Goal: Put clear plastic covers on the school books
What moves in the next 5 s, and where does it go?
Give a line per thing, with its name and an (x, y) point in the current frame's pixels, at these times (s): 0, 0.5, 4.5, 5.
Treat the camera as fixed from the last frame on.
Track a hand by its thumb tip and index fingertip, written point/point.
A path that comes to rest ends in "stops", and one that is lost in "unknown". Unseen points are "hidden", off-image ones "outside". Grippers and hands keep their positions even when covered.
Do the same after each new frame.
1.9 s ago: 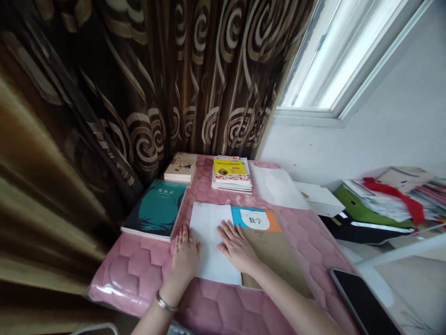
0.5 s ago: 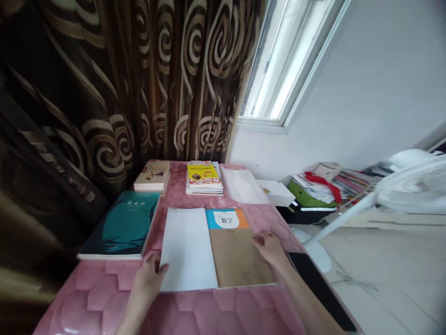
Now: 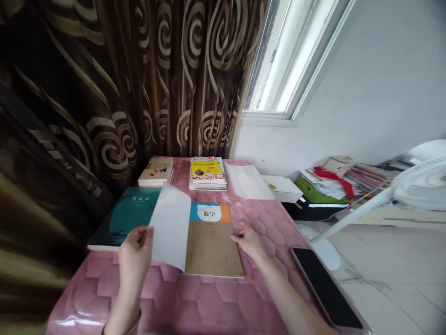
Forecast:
colorful math textbook: (199, 237) (208, 233) (215, 244) (212, 244)
clear plastic book cover: (171, 228) (212, 232) (215, 242) (213, 242)
left hand: (154, 229)/(152, 233) (235, 254)/(236, 246) (196, 214)/(201, 221) unknown
right hand: (235, 235)/(236, 223) (238, 222)/(231, 224) (232, 220)/(228, 223) (229, 221)/(223, 218)

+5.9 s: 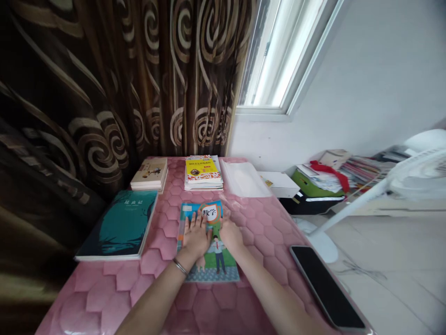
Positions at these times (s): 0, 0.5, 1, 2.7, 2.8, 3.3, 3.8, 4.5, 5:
colorful math textbook: (205, 239) (205, 238) (204, 240) (205, 238) (206, 237) (213, 216) (211, 237) stops
clear plastic book cover: (207, 237) (208, 237) (207, 239) (207, 237) (208, 236) (213, 214) (211, 231) stops
left hand: (210, 228)/(205, 214) (193, 226)/(190, 213) (236, 287)/(237, 256) unknown
right hand: (223, 220)/(222, 214) (225, 225)/(220, 213) (222, 235)/(219, 221) (218, 233)/(220, 231) (217, 231)/(219, 229) (220, 232)/(212, 229) (216, 264)/(214, 262) (202, 228)/(202, 215) (230, 232)/(228, 216)

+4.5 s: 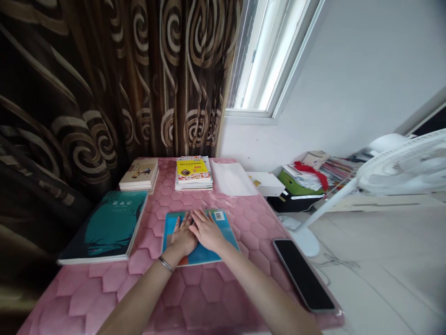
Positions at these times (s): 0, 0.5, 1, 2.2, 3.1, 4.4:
clear plastic book cover: (201, 223) (200, 226) (198, 227) (195, 188) (197, 203) (197, 207)
left hand: (198, 233)/(198, 219) (181, 226)/(177, 212) (180, 229)/(178, 214) (170, 225)/(171, 218) (171, 225)/(172, 217) (180, 245)/(182, 236)
right hand: (192, 227)/(192, 215) (219, 230)/(217, 215) (220, 260)/(211, 251) (217, 176)/(215, 177) (227, 208)/(225, 210) (232, 232)/(228, 234)

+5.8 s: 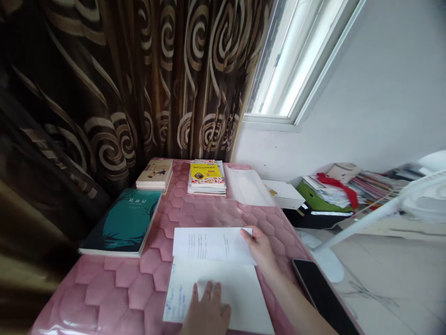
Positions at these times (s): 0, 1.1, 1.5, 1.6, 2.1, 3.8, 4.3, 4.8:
left hand: (225, 319)/(227, 311) (184, 224)/(178, 219) (189, 211)/(188, 211) (189, 212)/(188, 210) (185, 221)/(184, 208) (185, 227)/(180, 214) stops
right hand: (243, 229)/(242, 232) (191, 254)/(191, 235) (189, 249)/(192, 229) (189, 250)/(192, 229) (193, 261)/(192, 240) (240, 228)/(242, 228) (242, 228)/(242, 223) unknown

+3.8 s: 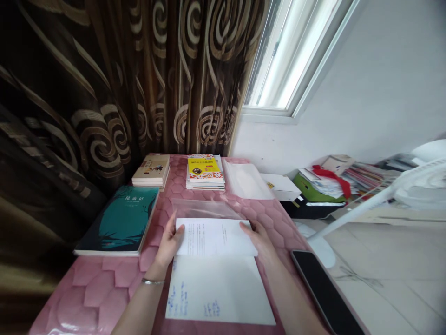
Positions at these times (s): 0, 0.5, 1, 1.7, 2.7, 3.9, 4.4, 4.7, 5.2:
left hand: (184, 224)/(179, 211) (186, 226)/(177, 213) (185, 226)/(176, 211) (183, 226)/(177, 215) (182, 226)/(180, 218) (182, 225)/(180, 229) stops

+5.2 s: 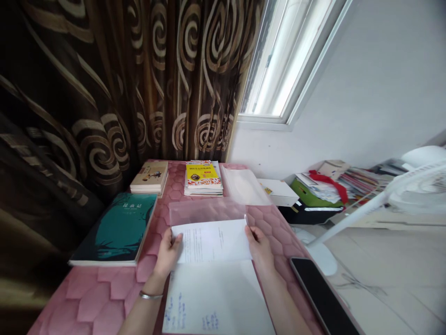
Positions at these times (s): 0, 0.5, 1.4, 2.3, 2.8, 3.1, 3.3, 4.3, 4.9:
clear plastic book cover: (208, 211) (210, 211) (217, 208) (216, 208) (215, 209) (214, 209) (212, 208) (216, 205) (216, 205)
right hand: (246, 227)/(245, 233) (243, 232)/(244, 241) (248, 234)/(247, 243) (249, 238)/(248, 246) (249, 236)/(247, 244) (249, 239)/(247, 245) (249, 237)/(247, 246) (250, 234)/(249, 242) (250, 236)/(250, 244)

